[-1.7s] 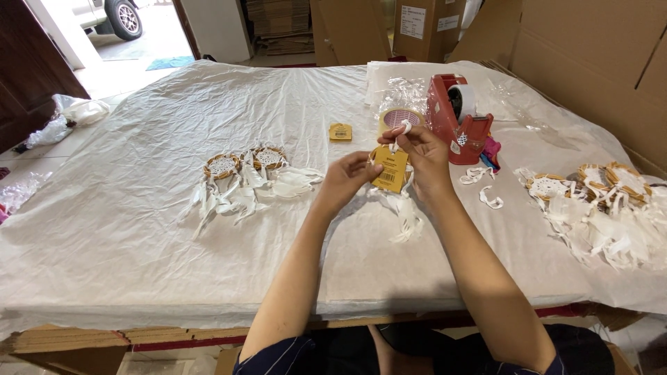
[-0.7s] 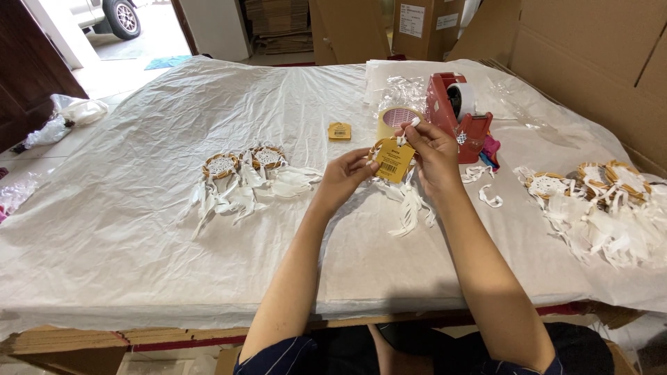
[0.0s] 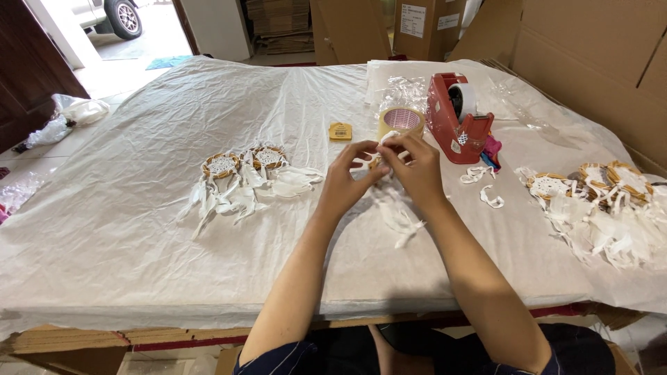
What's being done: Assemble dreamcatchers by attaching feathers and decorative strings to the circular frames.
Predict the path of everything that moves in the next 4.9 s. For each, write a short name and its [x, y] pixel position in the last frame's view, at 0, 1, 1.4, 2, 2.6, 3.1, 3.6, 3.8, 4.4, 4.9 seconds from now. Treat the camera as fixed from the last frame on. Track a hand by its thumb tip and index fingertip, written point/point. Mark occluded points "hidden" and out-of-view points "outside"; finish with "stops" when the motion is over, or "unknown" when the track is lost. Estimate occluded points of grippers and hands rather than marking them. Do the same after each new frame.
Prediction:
white feathered dreamcatcher: [381, 175] [372, 194] [372, 188] [369, 174] [350, 167] [339, 162] [289, 151] [297, 144] [230, 164] [224, 174]
left hand: [390, 170]/[376, 143] [381, 170]/[381, 166] [381, 163]/[378, 159] [368, 151]/[362, 147] [336, 140]/[335, 138] [324, 137]/[323, 137] [275, 131]/[272, 131] [280, 118]/[274, 118] [222, 138]/[213, 136] [239, 148]/[231, 148]
right hand: [375, 149]/[381, 144] [380, 152]/[383, 151] [380, 147]/[382, 139] [371, 154]/[375, 138] [353, 179]/[353, 171] [358, 179]/[359, 165] [373, 149]/[369, 151] [388, 141]/[384, 144] [395, 143]/[389, 147] [382, 153]/[377, 154]

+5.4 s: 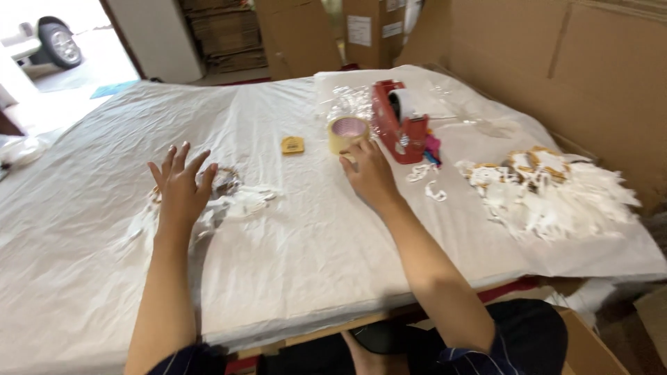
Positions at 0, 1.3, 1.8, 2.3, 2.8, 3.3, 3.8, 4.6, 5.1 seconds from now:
white feathered dreamcatcher: [551, 165] [558, 153] [560, 115] [341, 144] [298, 155] [284, 159] [273, 156] stops
left hand: [216, 167]/[209, 153] [335, 203]/[338, 197] [335, 204]/[337, 201] [290, 134]/[314, 138] [288, 143]/[288, 137] [278, 143]/[278, 136] [265, 141]/[266, 135] [270, 140]/[273, 134] [265, 140]/[265, 133]
right hand: [341, 160]/[342, 153] [551, 153]/[573, 139] [570, 98]/[585, 94] [348, 126]/[353, 110] [331, 162]/[335, 150] [319, 182]/[317, 168] [327, 178]/[330, 161] [346, 159]/[313, 192] [339, 156]/[335, 139]

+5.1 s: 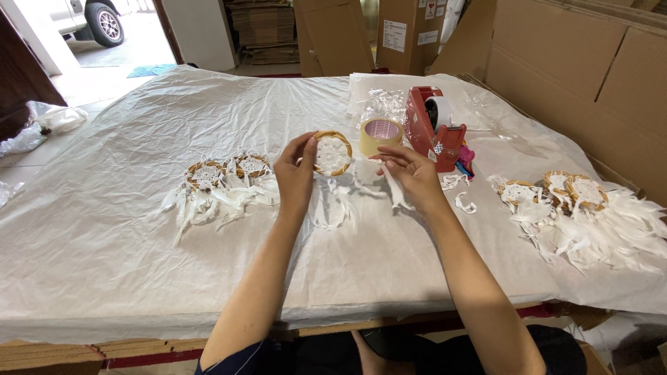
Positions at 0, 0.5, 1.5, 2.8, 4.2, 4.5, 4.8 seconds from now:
white feathered dreamcatcher: [330, 154] [333, 157] [305, 149] [339, 161] [320, 152] [326, 156] [327, 156]
left hand: [315, 139]/[315, 133] [319, 141]/[320, 135] [287, 133]/[288, 126] [326, 142]/[327, 135] [301, 136]/[303, 129] [313, 139]/[314, 132] [311, 139]/[314, 132]
right hand: [385, 162]/[382, 145] [361, 190]/[359, 168] [364, 189]/[366, 182] [355, 204]/[354, 185] [357, 201]/[356, 181] [356, 201]/[359, 193] [358, 197]/[364, 188]

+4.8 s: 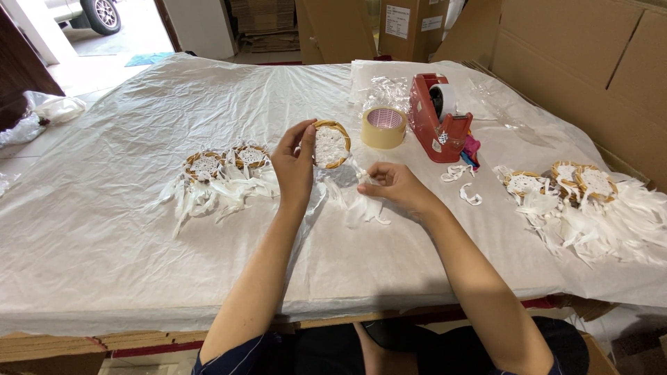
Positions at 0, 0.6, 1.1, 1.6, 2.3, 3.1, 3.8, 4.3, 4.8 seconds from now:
white feathered dreamcatcher: [328, 146] [328, 146] [327, 145] [327, 145] [328, 146] [329, 147] [328, 148] [322, 147] [312, 142]
left hand: [313, 128]/[315, 121] [314, 128]/[316, 121] [311, 128]/[312, 121] [312, 127]/[313, 121] [313, 128]/[314, 122] [313, 129]/[315, 122] [315, 129]/[317, 124] [309, 127]/[312, 122] [295, 124]/[298, 117]
right hand: [360, 188]/[366, 179] [360, 190]/[363, 183] [357, 184]/[360, 182] [353, 186]/[358, 182] [348, 188]/[352, 184] [347, 188]/[350, 185] [358, 184]/[363, 190] stops

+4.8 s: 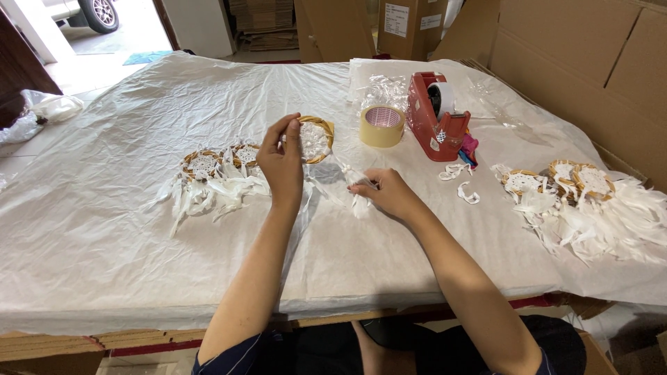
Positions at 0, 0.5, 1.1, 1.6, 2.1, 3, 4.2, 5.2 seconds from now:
white feathered dreamcatcher: [312, 141] [287, 134] [313, 138] [378, 150] [388, 145] [393, 141] [405, 137] [417, 137]
left hand: [295, 122]/[298, 115] [265, 115]/[264, 110] [294, 121]/[293, 115] [358, 156]/[351, 142] [356, 166]/[356, 148] [360, 160]/[357, 155] [337, 180]/[340, 162] [355, 170]/[354, 167]
right hand: [355, 188]/[360, 190] [353, 192]/[353, 191] [351, 187]/[361, 149] [395, 138]/[392, 137] [406, 133]/[404, 131] [411, 132]/[408, 128] [426, 128]/[421, 124] [439, 126]/[433, 123]

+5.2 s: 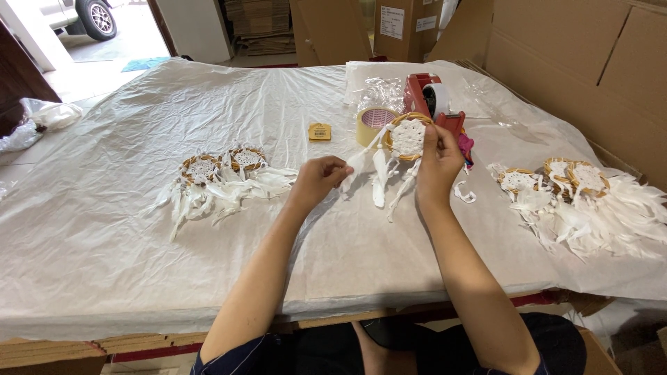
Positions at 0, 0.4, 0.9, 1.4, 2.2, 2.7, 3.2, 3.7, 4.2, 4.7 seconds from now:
white feathered dreamcatcher: [410, 138] [418, 135] [418, 135] [417, 135] [394, 141] [395, 141] [401, 140] [403, 139] [417, 135] [430, 134]
left hand: [350, 172]/[349, 169] [350, 175]/[349, 166] [346, 177]/[346, 169] [343, 180]/[339, 174] [357, 173]/[363, 166] [359, 179]/[366, 173] [367, 180]/[365, 168] [359, 186]/[361, 174] [359, 182]/[363, 174] [373, 194]/[377, 189]
right hand: [431, 126]/[425, 124] [440, 125]/[435, 123] [442, 124]/[436, 122] [440, 124]/[435, 123] [409, 131]/[407, 131] [417, 129]/[408, 131] [427, 127]/[418, 131] [427, 127]/[419, 130] [442, 124]/[433, 127] [454, 125]/[446, 125]

